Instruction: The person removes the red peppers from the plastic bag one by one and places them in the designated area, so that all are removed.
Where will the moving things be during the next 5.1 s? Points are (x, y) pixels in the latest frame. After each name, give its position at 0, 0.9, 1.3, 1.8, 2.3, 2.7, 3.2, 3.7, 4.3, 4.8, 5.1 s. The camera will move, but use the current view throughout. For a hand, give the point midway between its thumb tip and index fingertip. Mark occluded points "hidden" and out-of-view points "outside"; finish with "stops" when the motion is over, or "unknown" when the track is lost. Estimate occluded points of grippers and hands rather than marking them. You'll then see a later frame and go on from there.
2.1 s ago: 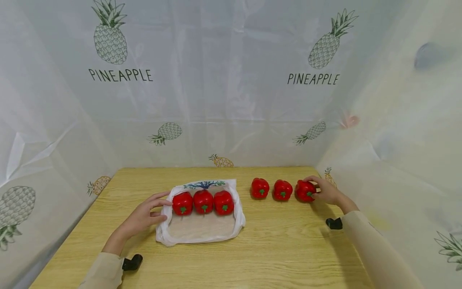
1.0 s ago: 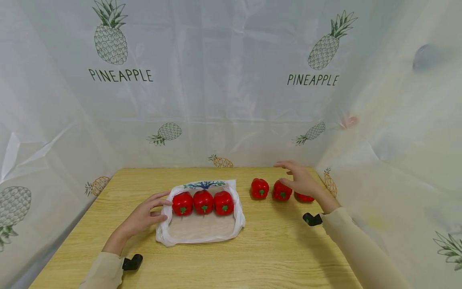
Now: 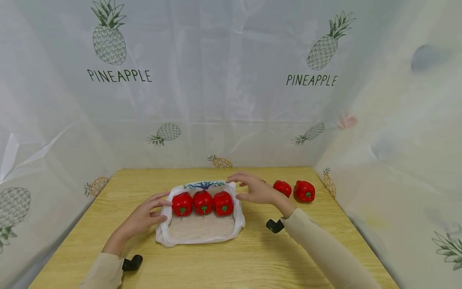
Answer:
red bell pepper: (223, 204) (223, 204) (223, 203) (224, 204) (223, 205) (222, 205) (226, 201) (244, 196) (260, 200) (263, 205) (263, 206)
right hand: (232, 191) (222, 200) (221, 203) (221, 205) (220, 207) (221, 207) (224, 203) (244, 197) (260, 201) (264, 206) (264, 208)

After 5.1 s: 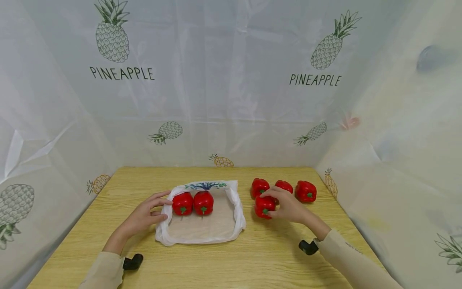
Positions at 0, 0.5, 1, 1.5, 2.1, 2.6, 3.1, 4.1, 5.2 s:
right hand: (266, 208) (267, 211) (266, 213) (266, 214) (267, 215) (266, 208) (247, 200) (212, 198) (203, 204)

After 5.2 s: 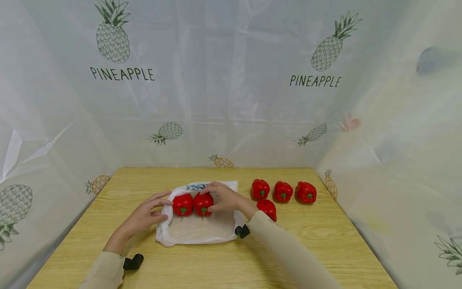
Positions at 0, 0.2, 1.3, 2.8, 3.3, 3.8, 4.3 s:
red bell pepper: (204, 204) (204, 204) (203, 204) (218, 202) (236, 196) (254, 192) (270, 197)
right hand: (203, 204) (202, 205) (200, 206) (215, 205) (234, 199) (254, 195) (270, 199)

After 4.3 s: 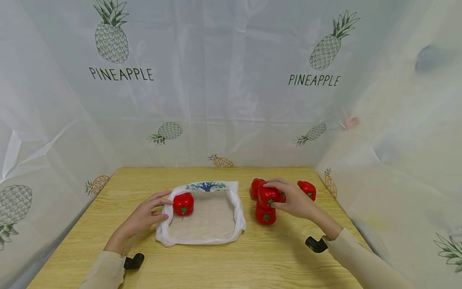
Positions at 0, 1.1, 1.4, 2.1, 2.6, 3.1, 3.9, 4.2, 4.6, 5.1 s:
red bell pepper: (269, 196) (291, 200) (292, 202) (293, 207) (292, 209) (291, 211) stops
right hand: (269, 198) (293, 202) (294, 205) (295, 208) (295, 211) (294, 213) (293, 215) (293, 216) (294, 216) (297, 217)

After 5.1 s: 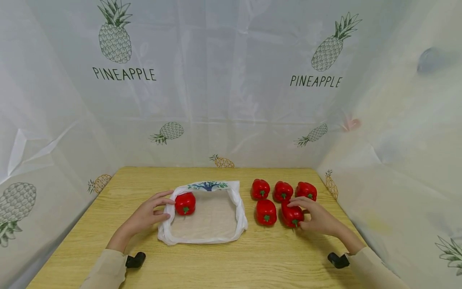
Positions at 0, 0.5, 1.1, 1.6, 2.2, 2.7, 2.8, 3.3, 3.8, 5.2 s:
red bell pepper: (185, 203) (185, 203) (185, 203) (185, 203) (185, 203) (185, 203) (185, 203) (185, 204) (186, 204) (199, 205)
right hand: (298, 218) (289, 207) (252, 195) (223, 196) (199, 202) (188, 205) (187, 206) (184, 207) (183, 206) (197, 208)

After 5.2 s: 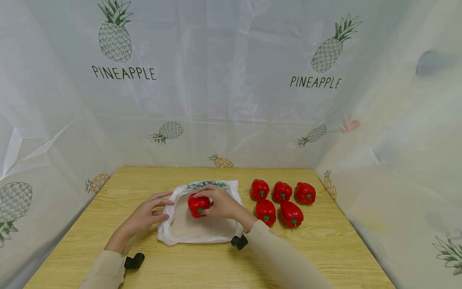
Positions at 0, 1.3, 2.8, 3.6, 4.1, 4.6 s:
red bell pepper: (199, 205) (247, 191) (291, 193) (312, 199) (314, 204) (315, 210)
right hand: (197, 208) (248, 193) (295, 196) (315, 203) (319, 208) (319, 214)

